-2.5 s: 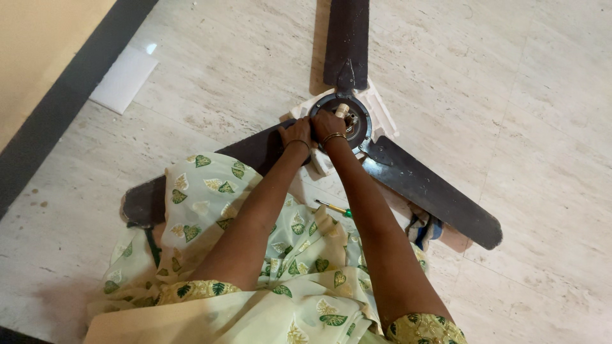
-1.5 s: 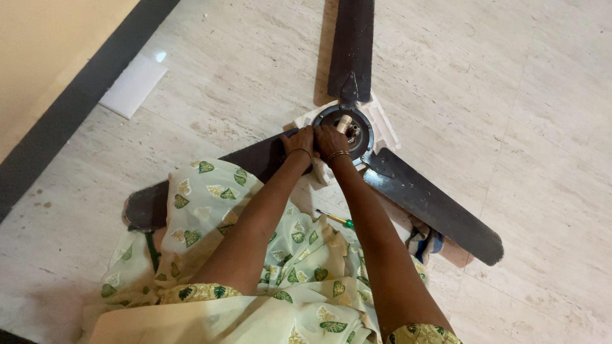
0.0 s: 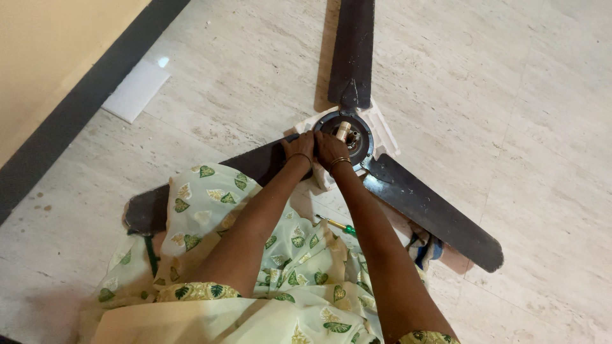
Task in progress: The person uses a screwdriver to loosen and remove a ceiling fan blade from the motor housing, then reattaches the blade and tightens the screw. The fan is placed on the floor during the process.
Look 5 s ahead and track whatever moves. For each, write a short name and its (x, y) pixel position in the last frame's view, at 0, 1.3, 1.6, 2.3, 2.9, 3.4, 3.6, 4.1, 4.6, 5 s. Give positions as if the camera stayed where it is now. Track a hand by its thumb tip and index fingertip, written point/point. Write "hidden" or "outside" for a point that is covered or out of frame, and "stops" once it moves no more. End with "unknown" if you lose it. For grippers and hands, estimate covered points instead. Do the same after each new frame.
left hand: (308, 147)/(309, 138) (303, 144)/(306, 140) (304, 147)/(306, 140) (313, 159)/(306, 137) (312, 158)/(306, 137) (310, 152)/(307, 136) (310, 151)/(309, 137) stops
right hand: (319, 147)/(319, 140) (316, 144)/(317, 140) (316, 145)/(317, 142) (319, 171)/(321, 167) (329, 164)/(334, 159) (324, 155)/(322, 150) (322, 155)/(320, 153) (318, 157)/(319, 158) (318, 156)/(318, 151) (320, 150)/(322, 145)

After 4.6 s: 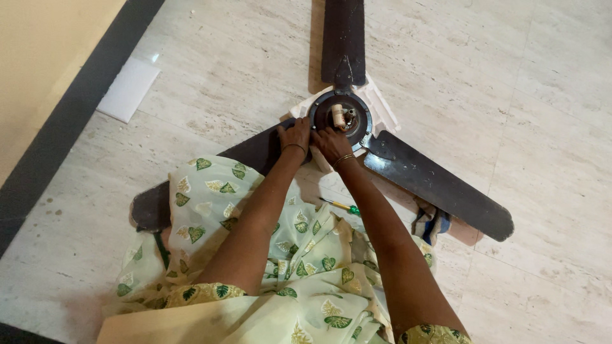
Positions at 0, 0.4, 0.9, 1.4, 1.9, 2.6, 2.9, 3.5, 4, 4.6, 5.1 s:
green and yellow screwdriver: (341, 205) (341, 205) (341, 205) (341, 205) (341, 205) (341, 205) (341, 205) (341, 205) (341, 205) (350, 203) (357, 178)
left hand: (302, 131)/(306, 124) (305, 134)/(306, 125) (301, 132)/(306, 123) (302, 131)/(306, 123) (302, 132)/(306, 124) (302, 135)/(306, 123) (302, 131)/(305, 122) (301, 132)/(306, 124) (317, 138)/(307, 120) stops
right hand: (316, 142)/(316, 137) (318, 136)/(319, 131) (321, 138)/(320, 136) (321, 137)/(320, 131) (316, 136)/(318, 130) (315, 134)/(317, 132) (315, 139)/(320, 135) (317, 137)/(319, 130) (350, 164)/(357, 165) (362, 204)/(361, 197) (362, 183)/(363, 172)

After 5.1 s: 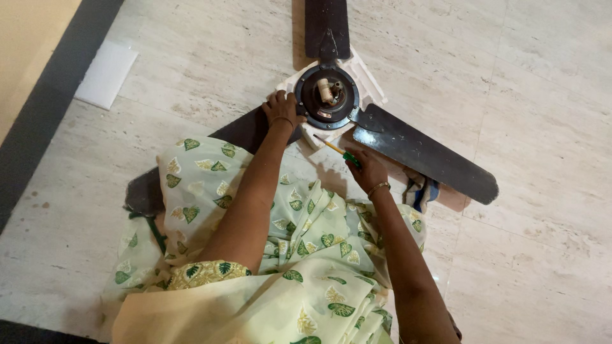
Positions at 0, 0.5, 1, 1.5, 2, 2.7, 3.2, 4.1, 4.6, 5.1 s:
green and yellow screwdriver: (340, 152) (327, 112) (321, 112) (315, 109) hidden hidden hidden hidden (302, 109) (304, 93)
right hand: (348, 162)/(348, 151) (339, 122)/(338, 113) (331, 123)/(333, 117) (327, 112)/(334, 110) (312, 103)/(314, 101) (310, 97)/(311, 93) (306, 97)/(310, 99) (312, 98)/(315, 99) (316, 100)/(320, 95) (321, 94)/(324, 93)

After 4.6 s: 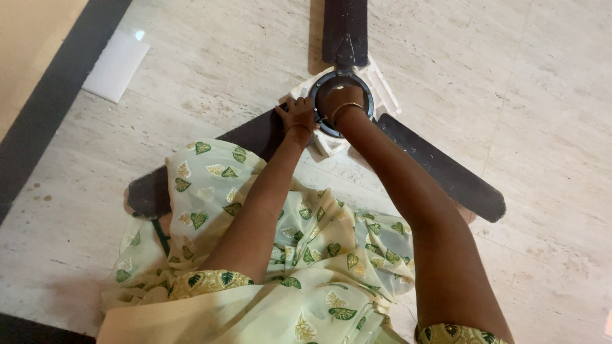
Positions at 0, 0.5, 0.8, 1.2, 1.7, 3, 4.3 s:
green and yellow screwdriver: (321, 120) (326, 105) (325, 106) (323, 107) hidden (324, 105) hidden
right hand: (330, 108)/(333, 103) (335, 102)/(338, 101) (335, 98)/(337, 100) (333, 102)/(337, 99) (329, 107)/(330, 105) (331, 107)/(338, 97) (310, 96)/(316, 99)

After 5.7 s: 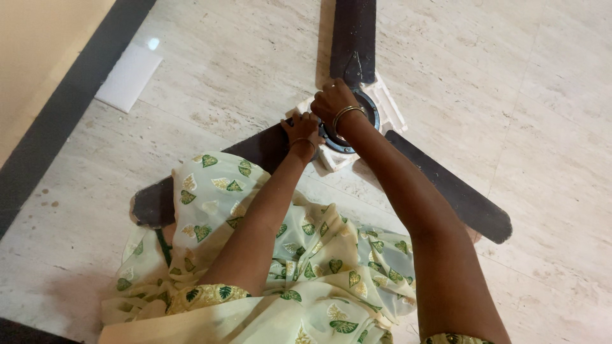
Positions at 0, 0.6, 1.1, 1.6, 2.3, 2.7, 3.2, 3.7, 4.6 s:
right hand: (328, 113)/(331, 113) (332, 109)/(335, 110) (337, 111)/(338, 111) (339, 111)/(341, 110) (338, 110)/(341, 111) (338, 112)/(340, 112) (335, 113)/(337, 113) (330, 115)/(335, 114) (314, 118)/(319, 115)

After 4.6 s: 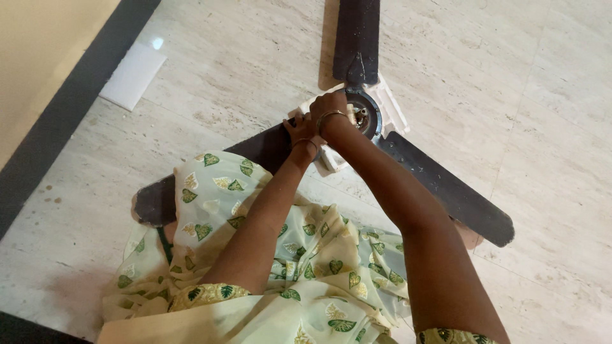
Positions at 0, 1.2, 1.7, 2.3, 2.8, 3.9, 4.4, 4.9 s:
green and yellow screwdriver: hidden (323, 123) (325, 121) (335, 117) (340, 110) (338, 111) (330, 115) (323, 137)
right hand: (317, 118)/(322, 115) (334, 121)/(337, 118) (335, 121)/(337, 117) (345, 107)/(347, 109) (350, 101)/(351, 106) (349, 102)/(351, 105) (315, 124)/(305, 114) (344, 122)/(338, 101)

